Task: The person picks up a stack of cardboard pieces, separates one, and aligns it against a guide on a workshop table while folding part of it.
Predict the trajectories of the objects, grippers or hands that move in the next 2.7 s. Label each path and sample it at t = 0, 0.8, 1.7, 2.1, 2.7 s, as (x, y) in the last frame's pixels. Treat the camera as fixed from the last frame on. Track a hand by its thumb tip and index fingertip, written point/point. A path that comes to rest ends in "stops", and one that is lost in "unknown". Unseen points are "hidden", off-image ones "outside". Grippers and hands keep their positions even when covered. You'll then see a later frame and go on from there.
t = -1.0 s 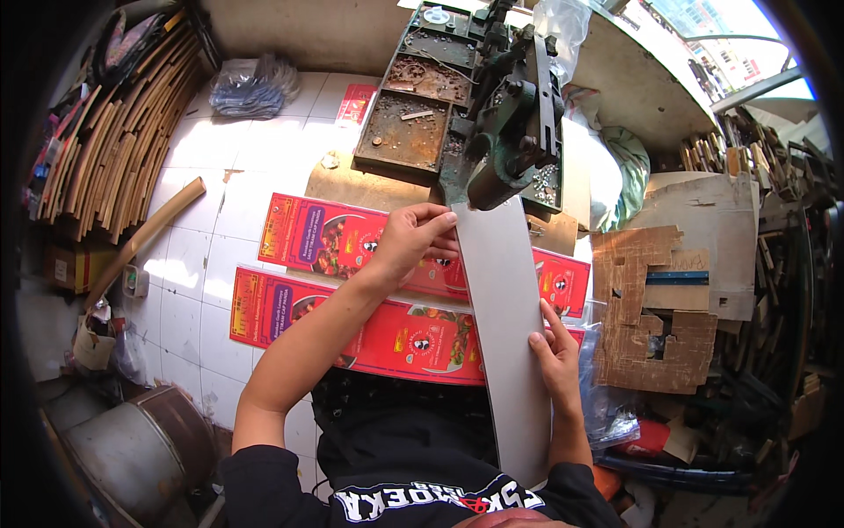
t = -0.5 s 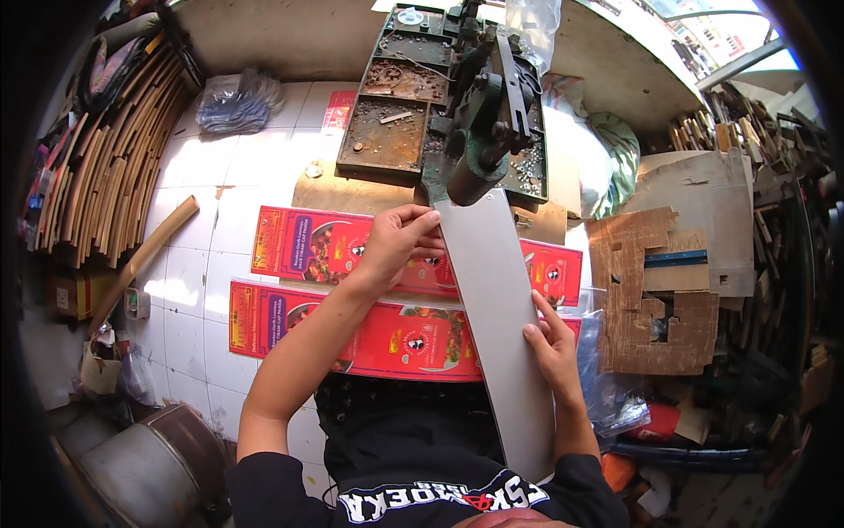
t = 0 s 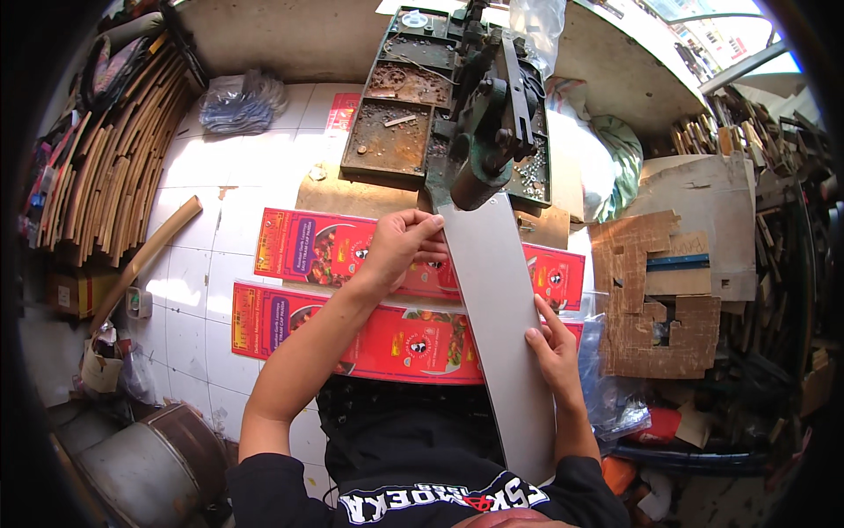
long red printed card with grey back: (504, 325) (505, 337) (470, 344) (471, 343) (477, 362)
left hand: (439, 216)/(440, 226) (445, 229)/(451, 228) (342, 219)/(407, 236) (378, 278)/(388, 260) (389, 292)/(395, 283)
right hand: (530, 333)/(537, 297) (533, 357)/(534, 337) (500, 383)/(531, 335) (495, 380)/(528, 337) (499, 390)/(533, 349)

